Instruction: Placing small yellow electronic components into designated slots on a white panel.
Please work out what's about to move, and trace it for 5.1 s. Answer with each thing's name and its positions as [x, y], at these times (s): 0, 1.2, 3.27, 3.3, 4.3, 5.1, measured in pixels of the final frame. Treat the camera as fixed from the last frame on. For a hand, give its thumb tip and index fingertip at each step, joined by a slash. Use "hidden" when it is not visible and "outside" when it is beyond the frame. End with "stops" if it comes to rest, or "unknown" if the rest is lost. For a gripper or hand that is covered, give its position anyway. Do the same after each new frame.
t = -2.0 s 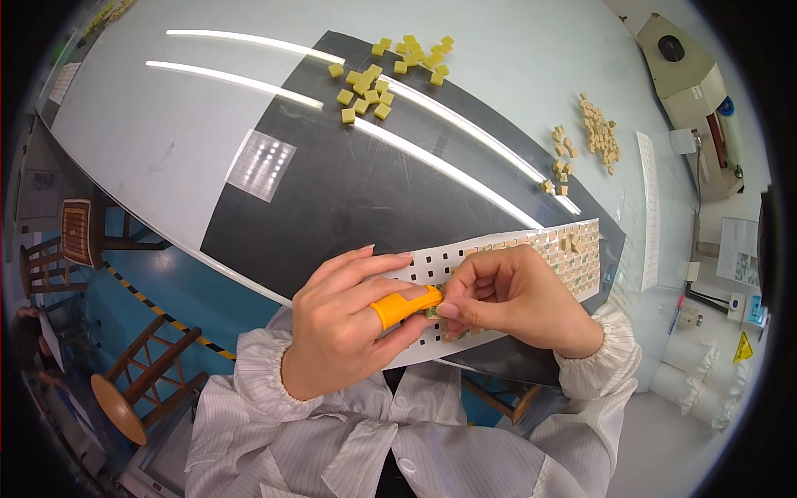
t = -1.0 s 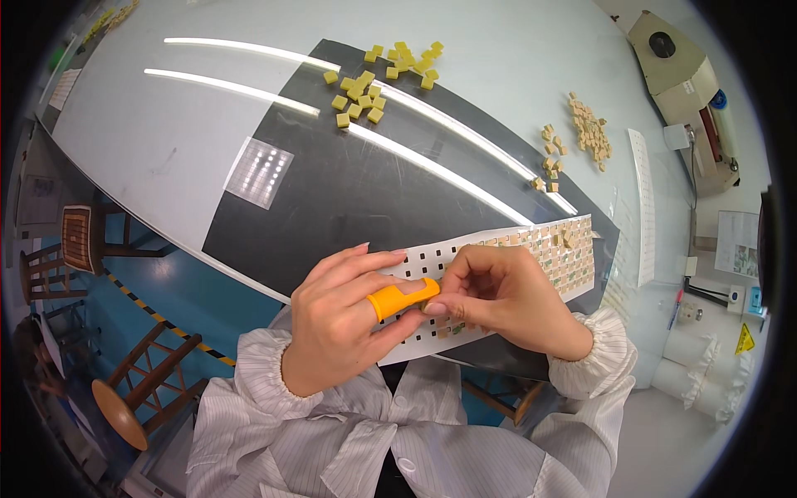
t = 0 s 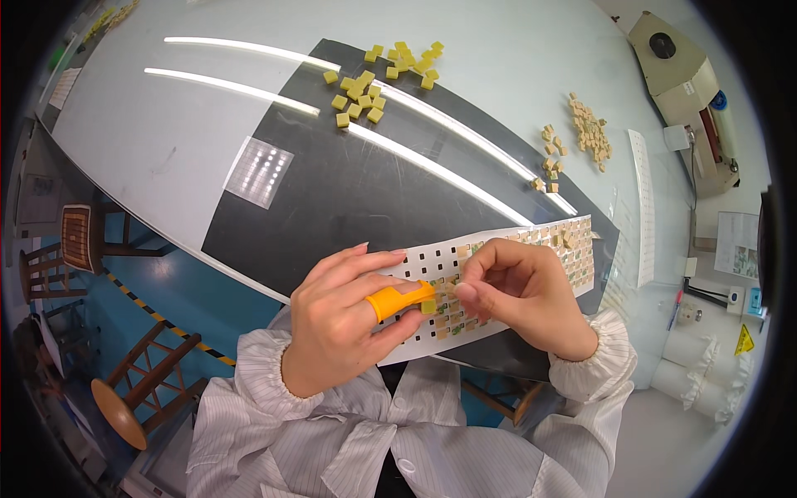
right hand: [456, 296]/[468, 289] [438, 307]/[448, 312] [437, 314]/[446, 312] [437, 314]/[446, 312] [499, 250]/[506, 232] [448, 289]/[453, 279]

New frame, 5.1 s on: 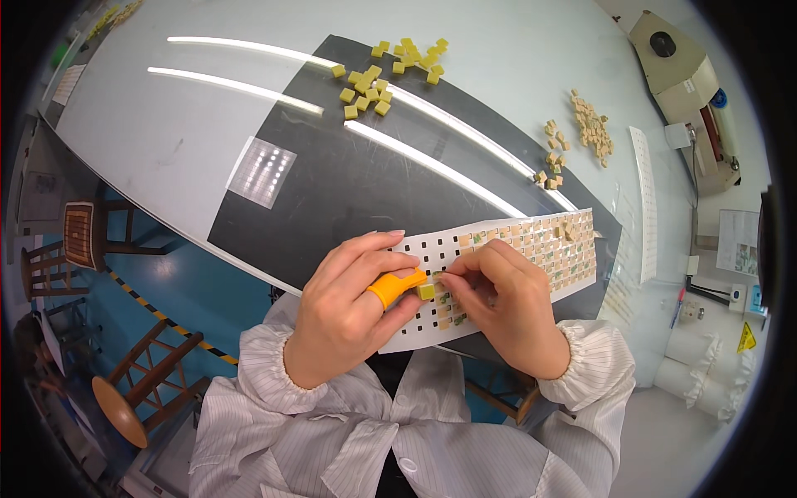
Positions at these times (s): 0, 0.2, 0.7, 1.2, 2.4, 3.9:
small beige folding sticker: [441, 279] [443, 279] [438, 293] [432, 296] hidden [439, 298]
right hand: [451, 282]/[456, 271] [450, 282]/[461, 275] [445, 287]/[450, 293] [439, 290]/[444, 299] [429, 305]/[447, 306] [446, 318]/[454, 296]

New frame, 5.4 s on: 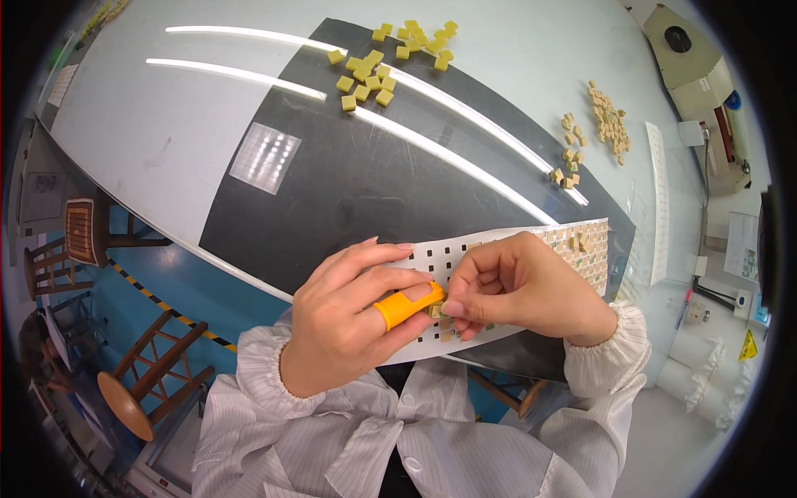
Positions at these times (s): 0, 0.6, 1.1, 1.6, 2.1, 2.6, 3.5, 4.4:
small beige folding sticker: [441, 308] [440, 307] [442, 304] [442, 308] [501, 262] [546, 223] [598, 184] [598, 184]
right hand: [447, 305]/[450, 311] [448, 304]/[450, 310] [446, 300]/[468, 303] [445, 306]/[456, 312] [432, 316]/[456, 314] [533, 234]/[544, 226] [460, 305]/[467, 292] [460, 303]/[468, 291]

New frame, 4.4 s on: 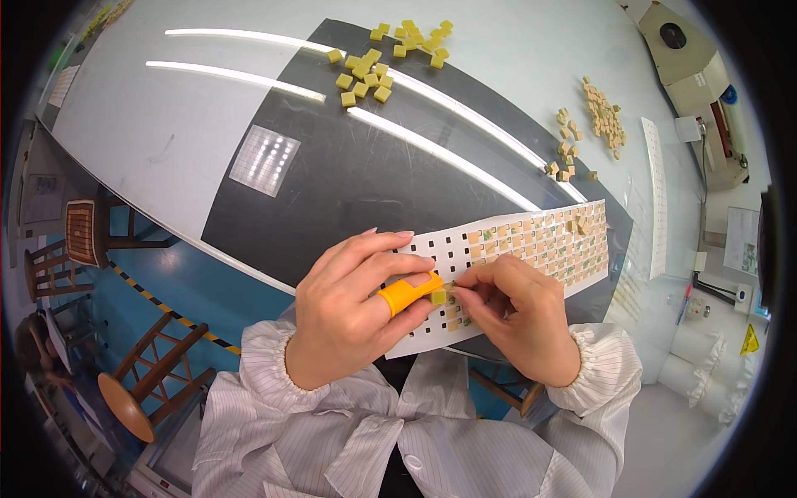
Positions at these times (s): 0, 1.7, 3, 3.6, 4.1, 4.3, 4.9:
right hand: [459, 296]/[467, 284] [445, 297]/[455, 301] [446, 303]/[456, 294] [475, 291]/[480, 280] [467, 294]/[479, 292] [453, 292]/[462, 298] [449, 295]/[455, 301]

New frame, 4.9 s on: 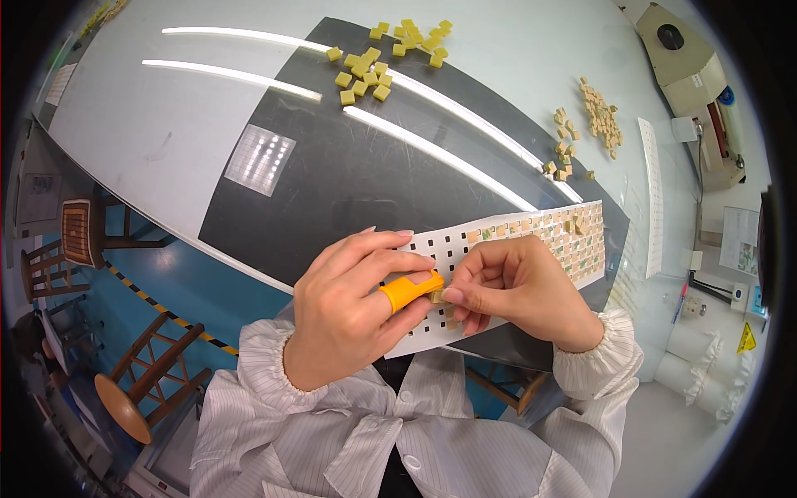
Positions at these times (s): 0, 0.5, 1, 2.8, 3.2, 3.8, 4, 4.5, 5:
small beige folding sticker: [442, 295] [440, 295] hidden [515, 138] stops
right hand: [448, 293]/[454, 300] [441, 295]/[454, 300] [470, 277]/[478, 270] [449, 295]/[453, 304] unknown

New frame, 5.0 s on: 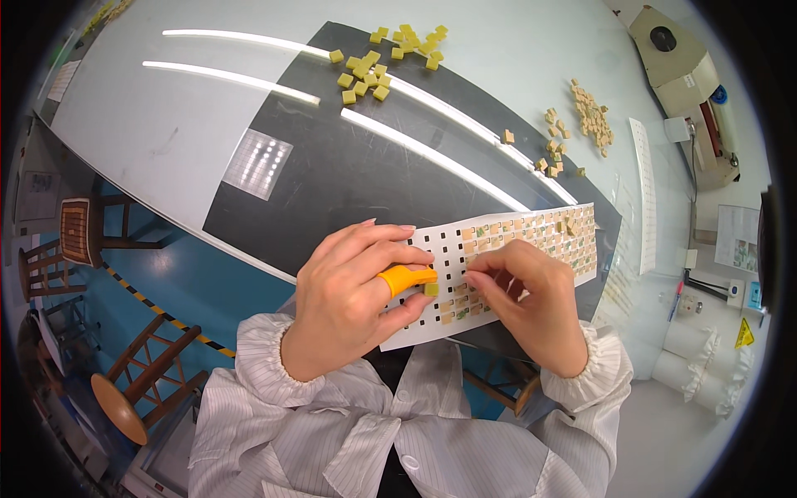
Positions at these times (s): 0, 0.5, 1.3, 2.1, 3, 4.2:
small yellow cube: [431, 289] [429, 287] [428, 289] [429, 287] [419, 263] [433, 283]
small beige folding sticker: hidden [457, 292] [433, 287] [435, 276] hidden hidden
left hand: [415, 294]/[417, 276] [415, 289]/[413, 274] [418, 291]/[412, 277] [417, 291]/[416, 275] [410, 269]/[414, 252] [431, 290]/[425, 264]
right hand: [464, 287]/[471, 277] [467, 295]/[476, 285] [440, 287]/[450, 293] [439, 273]/[459, 278] [540, 210]/[544, 167] [454, 75]/[449, 61]

